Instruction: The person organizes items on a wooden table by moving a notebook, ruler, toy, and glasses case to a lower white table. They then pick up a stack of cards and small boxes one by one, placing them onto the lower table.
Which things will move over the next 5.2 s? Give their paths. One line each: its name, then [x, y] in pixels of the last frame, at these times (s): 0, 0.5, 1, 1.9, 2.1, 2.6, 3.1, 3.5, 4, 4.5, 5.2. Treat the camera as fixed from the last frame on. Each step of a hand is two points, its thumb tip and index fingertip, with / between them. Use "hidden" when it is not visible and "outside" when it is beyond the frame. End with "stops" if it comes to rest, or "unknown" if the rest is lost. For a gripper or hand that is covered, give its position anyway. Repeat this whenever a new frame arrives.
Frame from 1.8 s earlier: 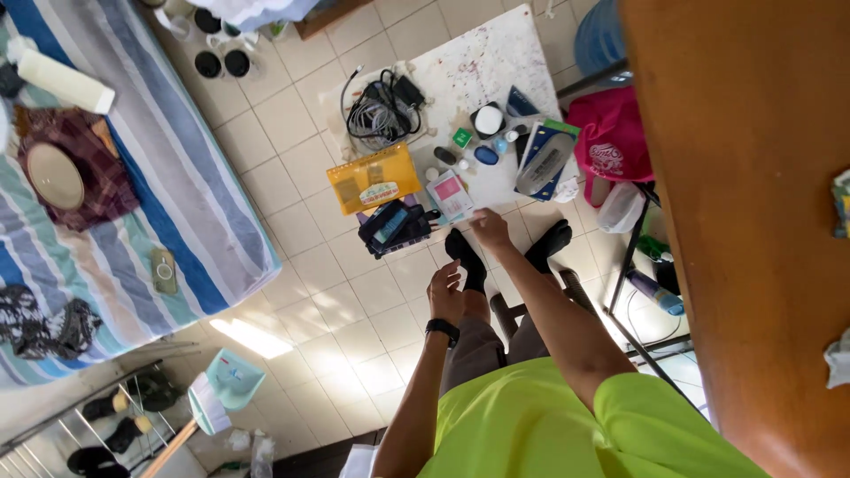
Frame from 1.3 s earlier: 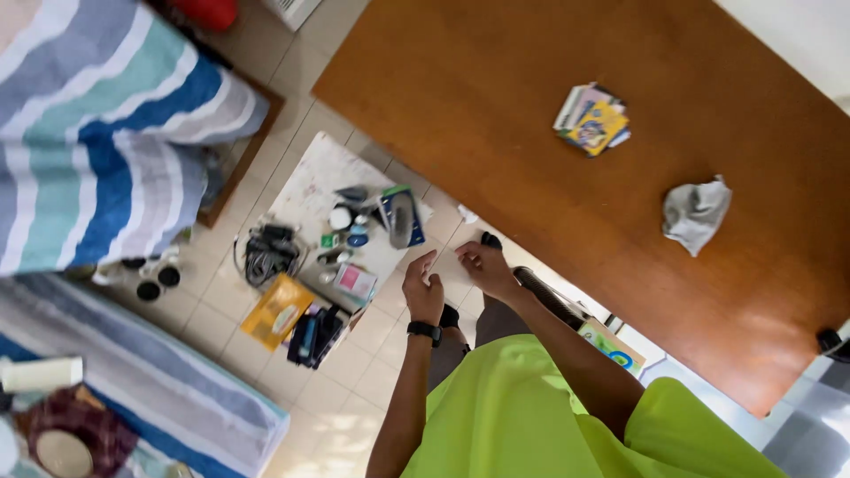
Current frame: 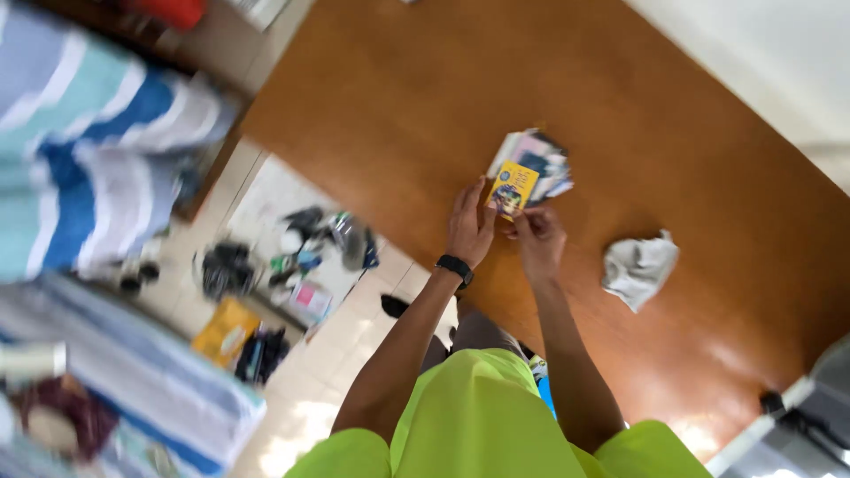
yellow picture card: [511, 190] [358, 299] [317, 302] [306, 301] [306, 301] [306, 301] [306, 301] [306, 301] [306, 301] [306, 301] hidden
dark blue card: hidden [524, 177] [524, 177] [524, 177] [524, 177] [524, 177] [538, 181] [454, 226] [319, 319] [311, 303] [306, 304]
left hand: [491, 206]/[483, 178] [355, 319]/[331, 306] [323, 367]/[320, 354] [387, 302]/[392, 289] [438, 270]/[443, 253] [520, 194]/[514, 170] [521, 194]/[519, 172] [442, 239]/[432, 216] [334, 341]/[326, 329] [321, 361]/[315, 348] [395, 292]/[397, 277]
right hand: [515, 211]/[521, 212] [367, 303]/[368, 299] [321, 303]/[321, 300] [430, 284]/[426, 276] [487, 255]/[485, 251] [521, 198]/[544, 197] [532, 201]/[544, 200] [460, 238]/[469, 230] [339, 316]/[337, 309] [330, 303]/[334, 292] [441, 273]/[436, 266]

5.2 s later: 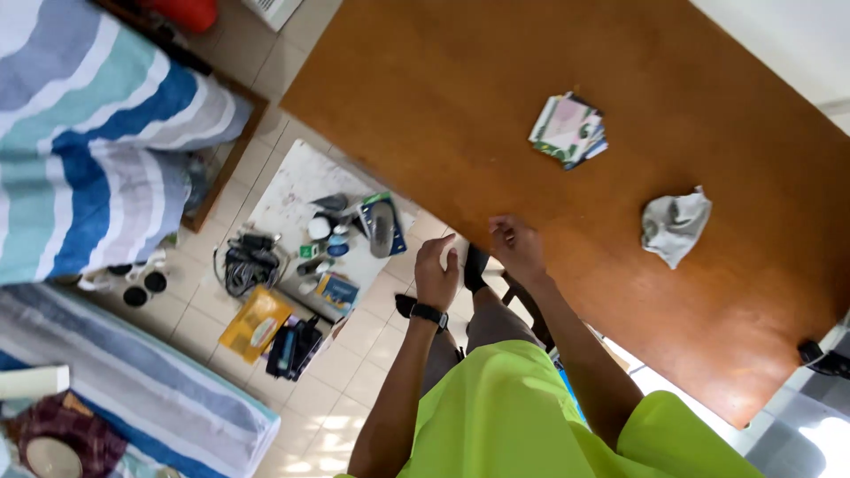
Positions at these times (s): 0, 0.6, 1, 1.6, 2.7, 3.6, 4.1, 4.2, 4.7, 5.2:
pale pink card: [564, 122] [564, 122] [581, 142] [414, 256] [336, 286] stops
green patterned card: [579, 137] [579, 137] [579, 137] [579, 137] [579, 137] [579, 137] [577, 138] [571, 143] [424, 243] [349, 295]
left hand: [452, 251]/[454, 235] [569, 143]/[554, 128] [565, 156]/[559, 141] [418, 278]/[398, 261] [371, 318]/[367, 305] [564, 159]/[560, 142] [558, 157]/[557, 137] [548, 163]/[538, 148] [424, 268]/[412, 254] [365, 338]/[358, 327]
right hand: [497, 230]/[491, 224] [576, 147]/[585, 150] [585, 153]/[587, 158] [427, 264]/[425, 255] [381, 293]/[378, 288] [563, 158]/[577, 167] [582, 159]/[582, 167] [579, 165]/[579, 171] [444, 254]/[445, 245] [360, 294]/[360, 288]

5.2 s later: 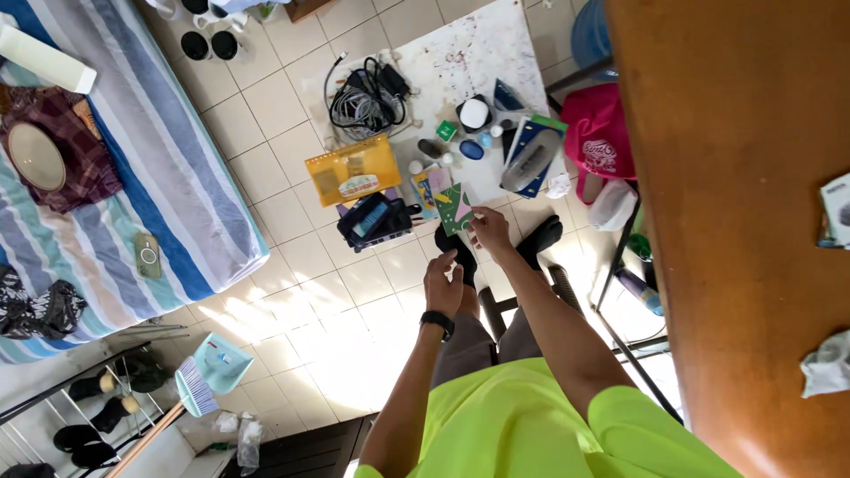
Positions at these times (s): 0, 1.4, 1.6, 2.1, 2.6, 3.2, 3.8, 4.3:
green patterned card: [454, 208] [431, 193] [431, 193] [431, 193] [431, 193] [431, 193] hidden hidden
white card with dark illustration: [838, 207] [838, 207] [838, 207] outside [702, 226] [465, 214] [431, 191] [431, 191]
left hand: [457, 266]/[454, 250] [823, 240]/[814, 210] outside/[849, 207] [835, 242]/[848, 214] [650, 235]/[653, 207] [461, 257]/[453, 238] [453, 267]/[453, 249] [654, 257]/[669, 242]
right hand: [469, 217]/[469, 210] [829, 268]/[813, 266] [836, 249]/[812, 251] outside [724, 257]/[721, 263] [483, 217]/[485, 214] [478, 232]/[473, 222] [698, 272]/[698, 260]

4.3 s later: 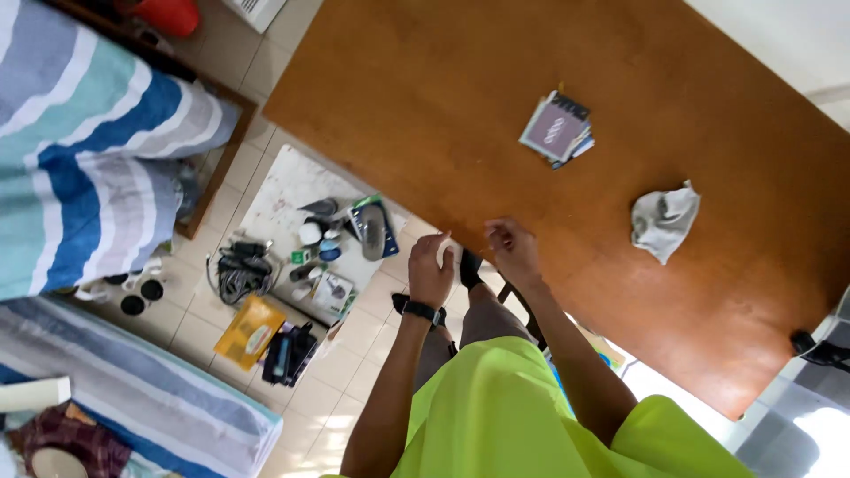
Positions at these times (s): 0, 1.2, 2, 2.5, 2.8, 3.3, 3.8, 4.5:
purple odoo card: [555, 130] [568, 141] [431, 242] [343, 297] [332, 293] stops
left hand: [449, 249]/[450, 232] [557, 170]/[550, 151] [425, 260]/[405, 241] [352, 332]/[340, 322] [343, 346]/[335, 335] [364, 313]/[355, 298] [510, 212]/[504, 185] [549, 186]/[545, 152]
right hand: [493, 233]/[487, 226] [578, 157]/[581, 158] [449, 246]/[451, 243] [353, 293]/[355, 289] [344, 295]/[346, 285] [375, 290]/[369, 285] [556, 180]/[567, 177] [566, 164]/[575, 171]

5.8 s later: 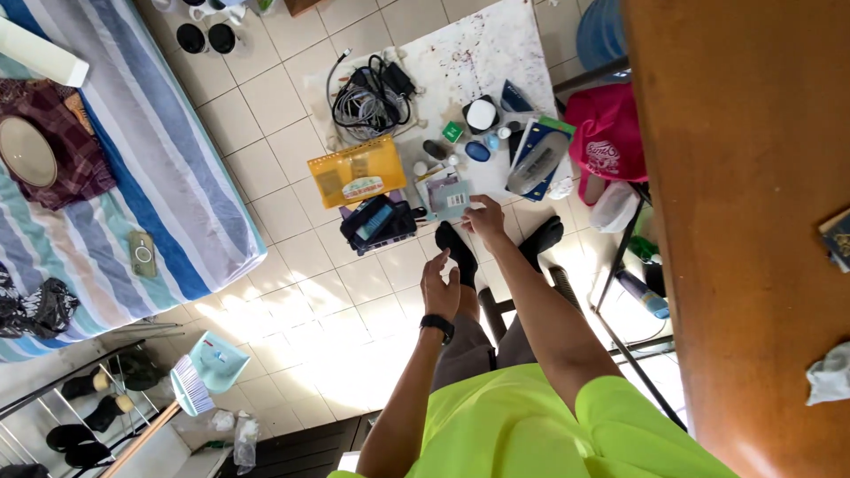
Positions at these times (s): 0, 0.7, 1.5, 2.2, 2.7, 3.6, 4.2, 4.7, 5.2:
black card with gold print: [838, 239] [838, 239] [838, 239] outside [626, 217] [440, 190] stops
left hand: [453, 269]/[448, 248] [568, 258]/[582, 240] [822, 262]/outside [831, 259]/[840, 227] [604, 247]/[603, 223] [437, 284]/[439, 268] [517, 270]/[527, 257] [638, 300]/[661, 297] [741, 287]/[774, 259]
right hand: [465, 209]/[469, 198] [592, 262]/[590, 249] outside/[847, 275] outside [675, 257]/[674, 260] [467, 210]/[470, 205] [570, 284]/[565, 276] [697, 339]/[695, 327] [785, 326]/[784, 316]

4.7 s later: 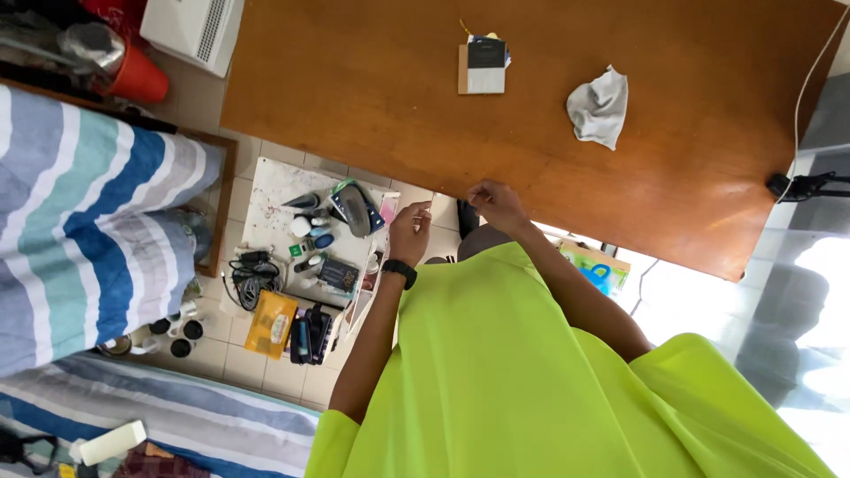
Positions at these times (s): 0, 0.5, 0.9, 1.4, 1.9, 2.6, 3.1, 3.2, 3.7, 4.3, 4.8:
black and grey card with brown edge: [482, 68] [482, 68] [482, 68] [480, 69] [439, 115] [351, 261] [334, 275] stops
left hand: [426, 217]/[430, 203] [465, 148]/[457, 120] [472, 122]/[461, 89] [473, 116]/[466, 83] [426, 147]/[410, 131] [363, 286]/[346, 277] [359, 303]/[347, 297] [362, 303]/[353, 296] [362, 311]/[357, 302] [414, 196]/[414, 181] [468, 102]/[462, 74]
right hand: [474, 198]/[469, 193] [511, 135]/[505, 131] [495, 93]/[498, 96] [491, 81]/[497, 89] [457, 119]/[466, 118] [369, 254]/[368, 247] [351, 270]/[350, 265] [352, 271]/[350, 266] [361, 281]/[353, 268] [457, 166]/[449, 161] [488, 77]/[494, 85]

